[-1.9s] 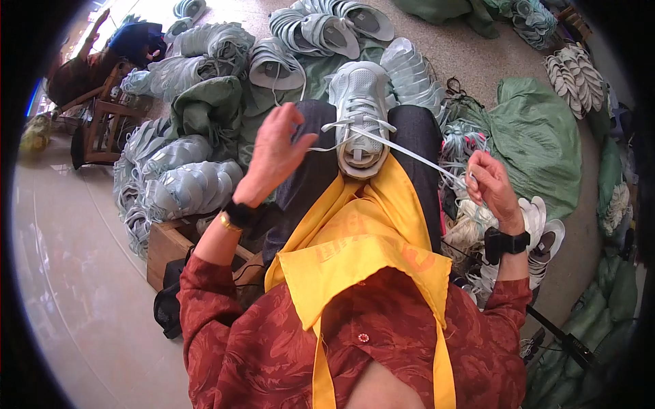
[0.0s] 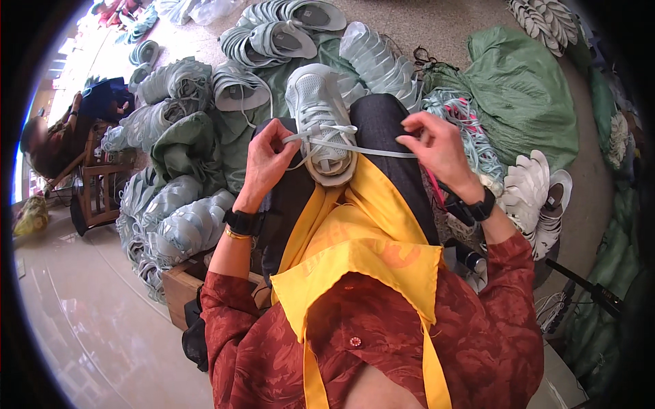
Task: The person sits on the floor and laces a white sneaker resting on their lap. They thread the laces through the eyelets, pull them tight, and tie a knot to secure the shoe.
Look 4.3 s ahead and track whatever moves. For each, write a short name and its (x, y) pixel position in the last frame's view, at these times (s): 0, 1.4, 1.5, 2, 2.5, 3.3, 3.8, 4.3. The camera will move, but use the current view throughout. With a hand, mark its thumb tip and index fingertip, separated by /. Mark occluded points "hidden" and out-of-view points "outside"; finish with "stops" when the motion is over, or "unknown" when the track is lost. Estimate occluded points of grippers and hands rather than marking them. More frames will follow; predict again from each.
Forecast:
pale blue flat shoelace: (322, 138) (321, 133) (321, 133) (320, 134) (319, 135) (321, 133) (321, 135) (319, 123)
left hand: (297, 141)/(288, 143) (289, 158)/(279, 156) (289, 158)/(278, 156) (293, 160)/(287, 156) (266, 165)/(260, 164) (210, 196)/(205, 196) (206, 187)/(201, 188) (295, 161)/(290, 164)
right hand: (402, 139)/(409, 124) (350, 115)/(345, 111) (351, 116)/(348, 111) (373, 143)/(370, 138) (409, 124)/(408, 121) (447, 130)/(446, 129) (429, 137)/(433, 141) (376, 128)/(373, 126)

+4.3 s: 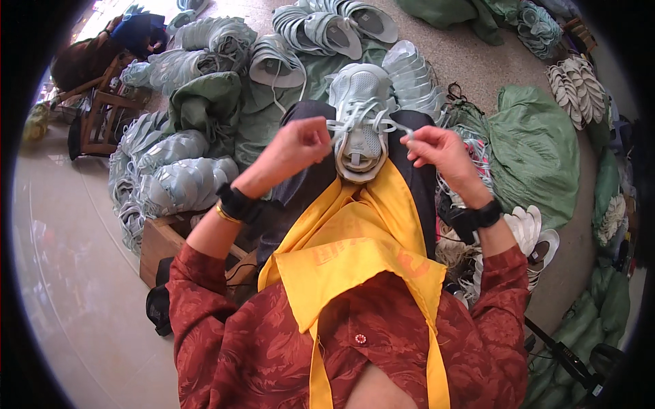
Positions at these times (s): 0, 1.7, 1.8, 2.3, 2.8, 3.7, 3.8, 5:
left hand: (328, 148)/(322, 149) (331, 135)/(330, 134) (337, 135)/(337, 134) (342, 132)/(342, 130) (335, 139)/(335, 135) (338, 145)/(339, 128) (338, 140)/(340, 123) (336, 134)/(326, 127)
right hand: (411, 142)/(407, 140) (392, 140)/(392, 138) (392, 139)/(392, 137) (390, 138)/(390, 135) (389, 139)/(389, 137) (390, 142)/(392, 135) (390, 144)/(389, 137) (363, 157)/(365, 150)

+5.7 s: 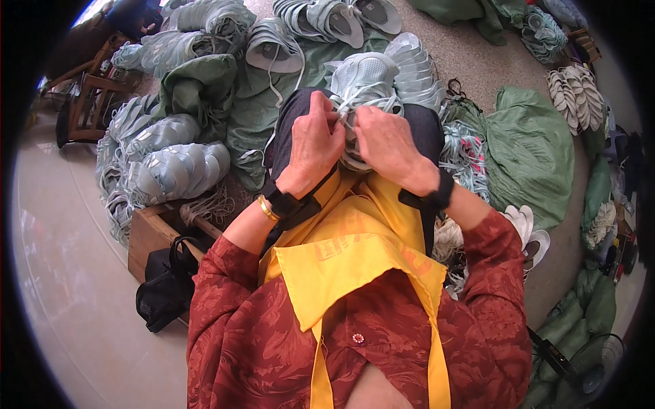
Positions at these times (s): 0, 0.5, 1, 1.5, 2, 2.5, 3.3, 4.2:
pale blue-white mesh sneaker upper: (363, 100) (366, 111) (366, 113) (366, 113) (366, 113) (366, 113) (367, 112) (344, 88)
pale blue flat shoelace: (360, 100) (366, 107) (366, 118) (366, 112) (366, 118) (365, 114) (365, 112) (319, 81)
left hand: (337, 121)/(329, 109) (345, 121)/(330, 111) (334, 130)/(326, 121) (336, 107)/(331, 104) (327, 120)/(320, 116) (325, 120)/(318, 118) (343, 140)/(333, 137) (327, 121)/(324, 113)
right hand: (357, 127)/(361, 123) (406, 129)/(408, 123) (400, 131)/(403, 128) (396, 125)/(401, 120) (401, 138)/(404, 133) (406, 115)/(408, 111) (390, 132)/(396, 123) (388, 150)/(386, 134)

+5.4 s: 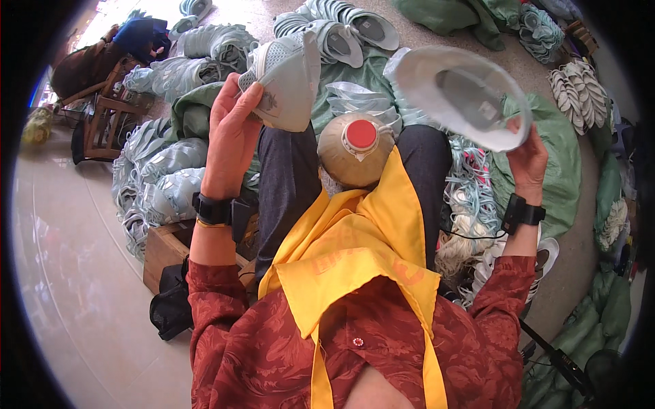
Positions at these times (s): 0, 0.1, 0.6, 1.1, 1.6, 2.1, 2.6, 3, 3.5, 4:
pale blue-white mesh sneaker upper: (283, 82) (286, 83) (365, 129) (342, 114) hidden hidden hidden hidden hidden hidden
pale blue flat shoelace: (253, 63) (256, 64) (357, 117) (329, 108) hidden hidden hidden hidden hidden hidden
pale blue-white mesh sneaker upper: (463, 96) (483, 90) (487, 105) (376, 130) (364, 131) (365, 128) (364, 129) (363, 127) (359, 130) (361, 135)
left hand: (251, 84)/(256, 74) (257, 89)/(263, 75) (363, 179)/(368, 162) (371, 174)/(379, 163) (339, 158)/(328, 148) (346, 155)/(339, 140) (354, 166)/(362, 147) (351, 166)/(366, 150) (345, 164)/(356, 154) (341, 165)/(350, 156)
right hand: (533, 123)/(517, 113) (543, 130)/(529, 122) (521, 138)/(515, 132) (395, 177)/(403, 162) (375, 189)/(378, 171) (370, 187)/(372, 173) (365, 198)/(365, 180) (367, 197)/(373, 182) (359, 200)/(362, 181) (441, 167)/(437, 164)

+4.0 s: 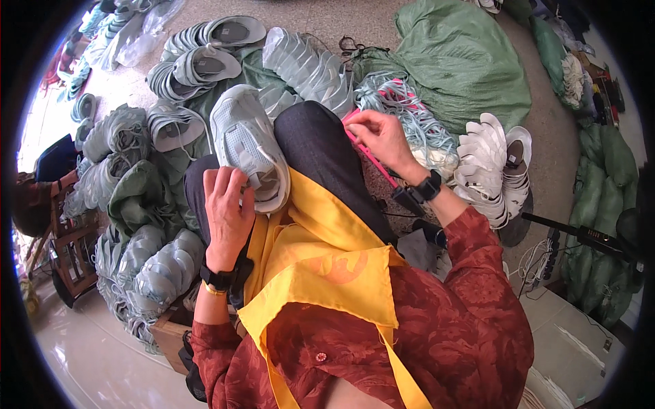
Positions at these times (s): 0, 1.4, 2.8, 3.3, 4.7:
pale blue flat shoelace: hidden (314, 118) (305, 143) (275, 174) (274, 156)
left hand: (245, 190)/(244, 180) (245, 190)/(240, 179) (231, 198)/(231, 205) (268, 189)/(262, 187) (249, 187)/(235, 177)
right hand: (351, 126)/(346, 125) (320, 126)/(321, 126) (415, 82)/(412, 84) (295, 151)/(280, 138) (286, 166)/(279, 162)

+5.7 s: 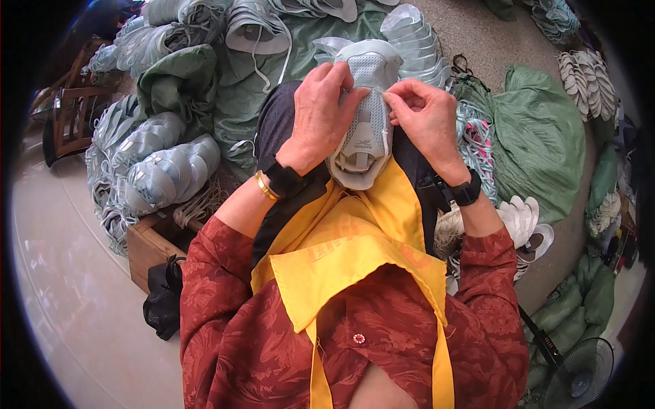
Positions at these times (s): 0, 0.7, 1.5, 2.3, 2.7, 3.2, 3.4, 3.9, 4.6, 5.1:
pale blue flat shoelace: (379, 92) (374, 90) (366, 88) (360, 86) (354, 86) (354, 86) (355, 86) stops
left hand: (363, 89)/(347, 85) (364, 86)/(345, 85) (358, 87)/(342, 85) (351, 86)/(349, 80) (319, 78)/(317, 76) (288, 97)/(278, 93) (285, 92)/(282, 89) (277, 97)/(275, 90) (97, 136)/(98, 134) (75, 163)/(75, 164)
right hand: (388, 93)/(388, 94) (386, 91)/(388, 91) (376, 86)/(379, 84) (368, 84)/(374, 80) (384, 90)/(384, 83) (404, 103)/(401, 89) (410, 99)/(405, 88) (451, 105)/(447, 97) (500, 148)/(496, 140) (542, 180)/(541, 172)

